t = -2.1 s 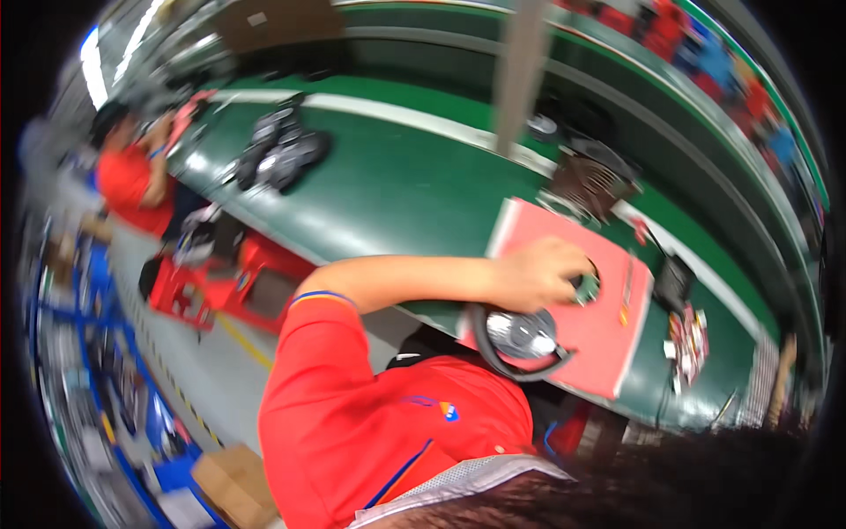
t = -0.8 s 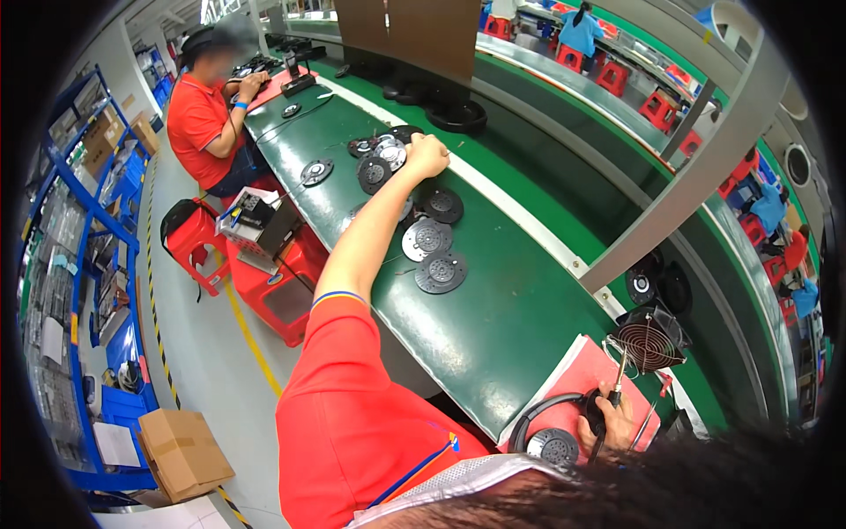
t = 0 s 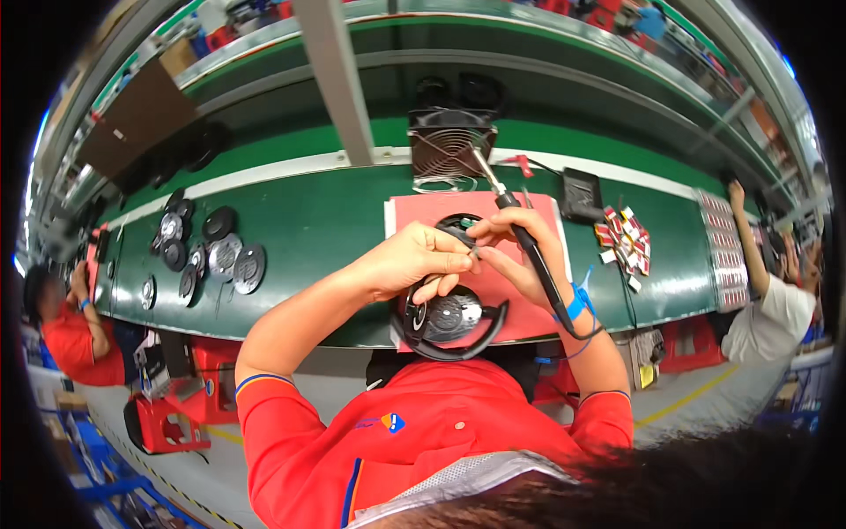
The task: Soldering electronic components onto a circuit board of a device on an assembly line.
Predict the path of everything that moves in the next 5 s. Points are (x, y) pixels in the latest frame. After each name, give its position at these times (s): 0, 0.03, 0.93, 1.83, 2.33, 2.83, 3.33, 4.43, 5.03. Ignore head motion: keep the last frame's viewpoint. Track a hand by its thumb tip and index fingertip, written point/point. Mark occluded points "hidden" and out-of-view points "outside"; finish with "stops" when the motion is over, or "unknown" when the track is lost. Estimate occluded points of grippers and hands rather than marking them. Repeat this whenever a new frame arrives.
black soldering iron: (518, 225) (524, 224) (522, 219) (521, 220) (518, 221) (505, 232) (558, 215) (559, 228) (549, 273)
round black speaker disc: (418, 304) (424, 303) (460, 296) (463, 293) (463, 296) (463, 300) (466, 294) (463, 300) (460, 303)
metal tweezers with yellow end: (527, 198) (527, 198) (527, 198) (527, 198) (527, 198) (527, 198) (541, 207) (544, 231) (544, 231)
left hand: (468, 259)/(474, 271) (476, 258)/(482, 271) (478, 236)/(483, 237) (475, 236)/(475, 235) (473, 237)/(473, 238) (473, 242)/(473, 241) (472, 229)/(471, 231) (477, 240)/(474, 240) (473, 246)/(470, 244)
right hand: (485, 253)/(491, 220) (488, 253)/(497, 221) (487, 239)/(499, 212) (486, 244)/(501, 215) (484, 241)/(497, 214) (480, 253)/(485, 228) (547, 226)/(548, 202) (543, 235)/(545, 217) (540, 257)/(533, 266)

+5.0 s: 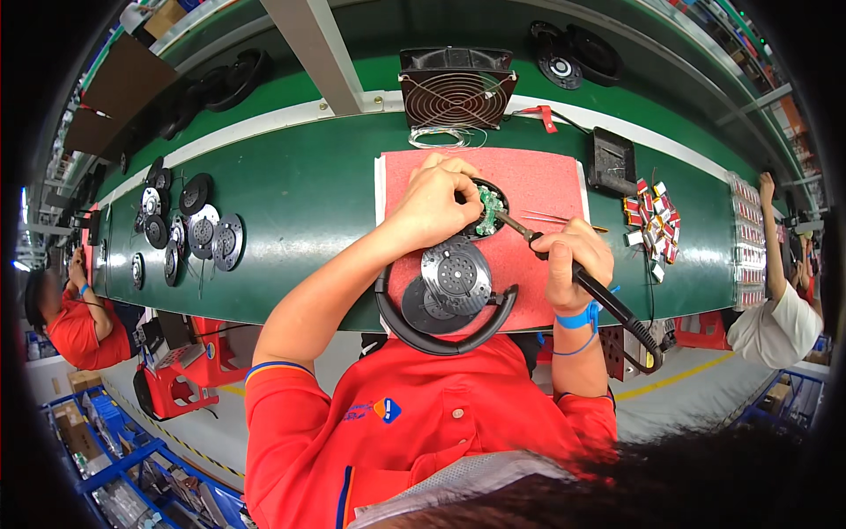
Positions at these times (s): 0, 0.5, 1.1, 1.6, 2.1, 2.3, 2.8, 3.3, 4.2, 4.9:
black soldering iron: (562, 259) (554, 260) (554, 261) (550, 261) (556, 263) (559, 263) (549, 263) (554, 264) (563, 265) (560, 232)
right hand: (553, 240)/(543, 246) (543, 239)/(536, 248) (542, 240)/(535, 250) (537, 239)/(531, 249) (546, 243)/(537, 251) (550, 243)/(541, 250) (538, 242)/(531, 251) (548, 242)/(538, 251) (556, 241)/(546, 250) (538, 235)/(534, 214)

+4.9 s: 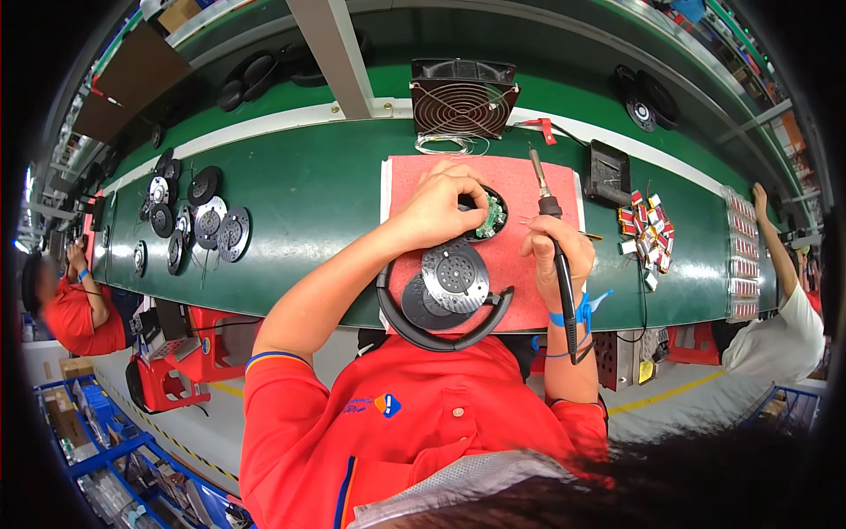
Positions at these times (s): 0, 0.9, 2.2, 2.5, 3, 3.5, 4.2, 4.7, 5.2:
black soldering iron: (555, 235) (535, 225) (547, 261) (546, 260) (552, 262) (548, 262) (550, 262) (554, 267) (545, 266)
right hand: (534, 237)/(530, 218) (511, 223)/(513, 212) (534, 243)/(527, 251) (535, 244)/(528, 251) (545, 247)/(532, 252) (535, 243)/(528, 250) (538, 245)/(529, 253) (544, 248)/(533, 255) (529, 245)/(522, 253)

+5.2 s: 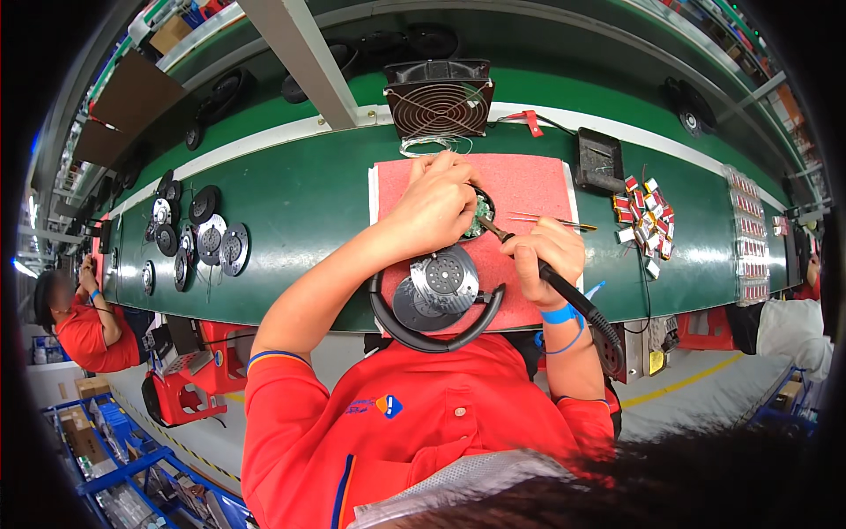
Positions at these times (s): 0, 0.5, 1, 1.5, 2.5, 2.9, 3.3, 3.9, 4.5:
black soldering iron: (535, 261) (546, 256) (497, 315) (531, 292) (570, 231) (578, 219) (576, 214) (579, 212) (587, 214)
black headphones with exposed circuit board: (438, 279) (439, 278) (596, 67) stops
black headphones with exposed circuit board: (321, 70) (321, 70) (321, 70) (364, 57) (295, 239) (427, 269) (434, 259) (431, 270) (431, 270)
round black speaker disc: (234, 249) (234, 249) (234, 249) (234, 249) (234, 249) (234, 249) (234, 249) (235, 249) (286, 231)
metal tweezers with yellow end: (551, 222) (551, 222) (551, 222) (551, 222) (537, 218) (547, 210) (545, 201) (550, 206) (552, 207)
left hand: (466, 214)/(462, 214) (467, 210)/(464, 209) (341, 168)/(339, 165) (371, 85)/(373, 63) (290, 221)/(317, 197) (480, 273)/(507, 263) (414, 211)/(422, 195) (246, 253)/(229, 242) (302, 261)/(303, 245)
right hand: (516, 241)/(511, 249) (528, 244)/(523, 236) (492, 341)/(478, 330) (526, 325)/(512, 313) (560, 237)/(558, 218) (565, 221)/(562, 207) (564, 214)/(559, 199) (569, 215)/(565, 197) (570, 212)/(567, 196)

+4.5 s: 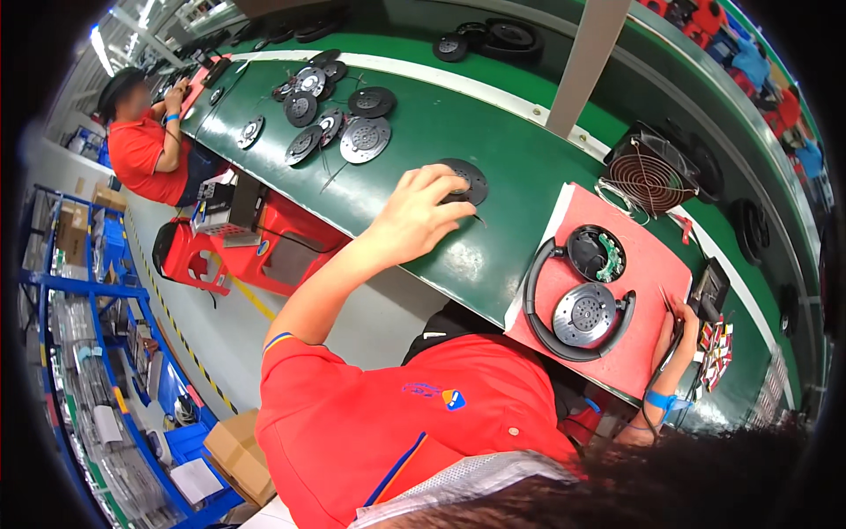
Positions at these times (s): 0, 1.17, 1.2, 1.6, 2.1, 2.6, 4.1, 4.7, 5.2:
black soldering iron: (683, 324) (660, 276) (661, 276) (639, 271) (649, 277) (668, 290) (644, 319) stops
round black speaker disc: (460, 184) (588, 299) (589, 298) (585, 292) (581, 293) (564, 282) (560, 278) (560, 275) (557, 271)
metal tweezers with yellow end: (668, 304) (685, 321) stops
left hand: (454, 219)/(468, 206) (615, 275)/(612, 274) (619, 273)/(617, 272) (600, 259)/(601, 256) (607, 265)/(604, 262) (595, 251)/(596, 248) (595, 253)/(594, 250) stops
right hand: (672, 315)/(679, 302) (625, 271)/(645, 262) (628, 268)/(647, 260) (608, 267)/(626, 254) (613, 273)/(637, 261) (649, 281)/(655, 270) (635, 299)/(630, 301) (646, 304)/(637, 305) (637, 300)/(631, 305)

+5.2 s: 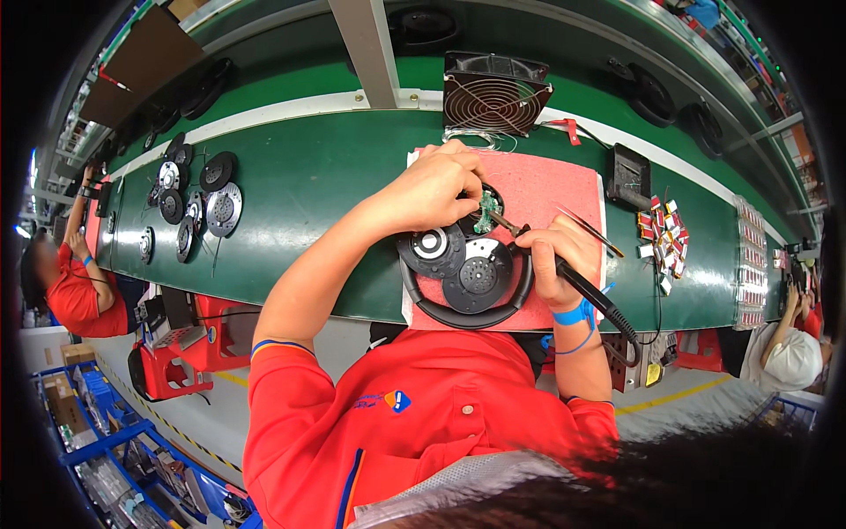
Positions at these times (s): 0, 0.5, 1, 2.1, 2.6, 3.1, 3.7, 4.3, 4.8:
black soldering iron: (549, 255) (546, 255) (554, 255) (553, 259) (546, 257) (554, 258) (549, 260) (546, 260) (598, 266)
right hand: (528, 236)/(525, 242) (530, 236)/(523, 241) (546, 238)/(535, 241) (541, 241)/(531, 243) (526, 239)/(524, 244) (545, 240)/(533, 244) (531, 240)/(528, 247) (528, 240)/(521, 246) (586, 268)/(585, 236)

